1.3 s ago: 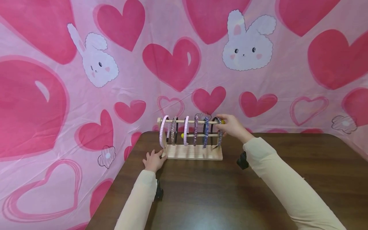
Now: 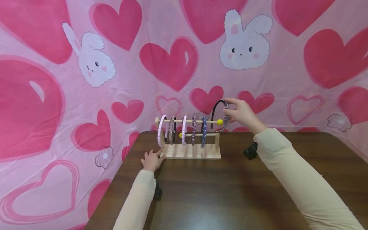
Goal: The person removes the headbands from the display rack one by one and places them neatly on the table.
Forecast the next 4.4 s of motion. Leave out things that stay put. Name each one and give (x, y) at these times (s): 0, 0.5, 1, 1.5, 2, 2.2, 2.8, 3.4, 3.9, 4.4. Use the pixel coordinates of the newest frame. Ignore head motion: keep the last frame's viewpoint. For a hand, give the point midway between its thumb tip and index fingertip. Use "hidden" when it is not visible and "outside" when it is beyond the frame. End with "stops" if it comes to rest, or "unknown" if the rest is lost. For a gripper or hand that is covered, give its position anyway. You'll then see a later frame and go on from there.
black headband with silver rhinestones: (221, 116) (230, 113) (239, 114) (246, 119) (247, 128) (247, 131) (250, 137) (247, 141) (242, 146) (240, 146)
right hand: (224, 105) (234, 101) (247, 103) (254, 111) (256, 121) (257, 124) (259, 132) (257, 138) (253, 150) (249, 152)

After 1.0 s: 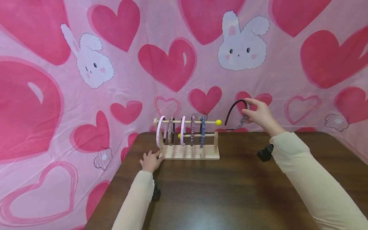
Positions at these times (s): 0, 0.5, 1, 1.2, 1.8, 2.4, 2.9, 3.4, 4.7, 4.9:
black headband with silver rhinestones: (237, 114) (244, 120) (246, 128) (246, 131) (248, 137) (245, 141) (240, 146) (239, 146) (236, 145) (236, 145)
right hand: (245, 104) (252, 111) (254, 121) (255, 124) (257, 132) (255, 138) (252, 150) (247, 152) (241, 151) (241, 145)

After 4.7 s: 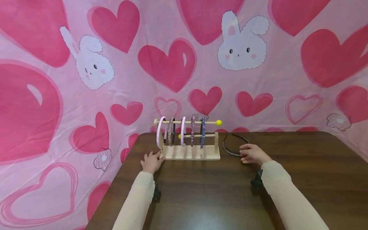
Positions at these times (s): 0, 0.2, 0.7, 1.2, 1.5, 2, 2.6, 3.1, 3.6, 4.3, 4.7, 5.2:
black headband with blue rhinestones: (203, 132) (203, 132) (203, 132) (203, 132) (203, 132) (203, 132) (203, 132) (203, 132) (203, 133) (206, 130) (208, 126) (212, 120)
right hand: (241, 151) (241, 146) (239, 131) (233, 118) (229, 113) (219, 112) (206, 117) (201, 122) (200, 125) (203, 120) (206, 116) (212, 109)

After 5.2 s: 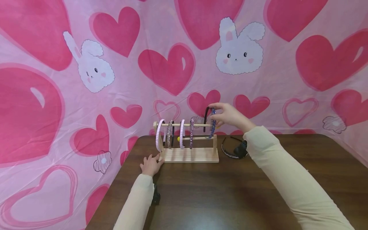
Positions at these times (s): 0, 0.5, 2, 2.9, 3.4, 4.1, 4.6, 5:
black headband with blue rhinestones: (210, 122) (218, 118) (254, 121) (265, 132) (268, 139) (267, 144) (266, 148) (266, 148)
right hand: (210, 112) (219, 108) (261, 112) (273, 124) (276, 132) (280, 144) (275, 157) (274, 159)

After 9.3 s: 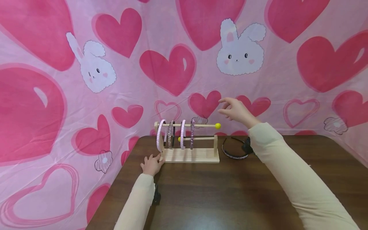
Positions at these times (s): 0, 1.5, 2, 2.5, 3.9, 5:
black headband with purple rhinestones: (192, 134) (192, 134) (192, 134) (192, 134) (201, 127) (227, 117)
right hand: (219, 107) (195, 121) (190, 125) (189, 128) (203, 117) (234, 106)

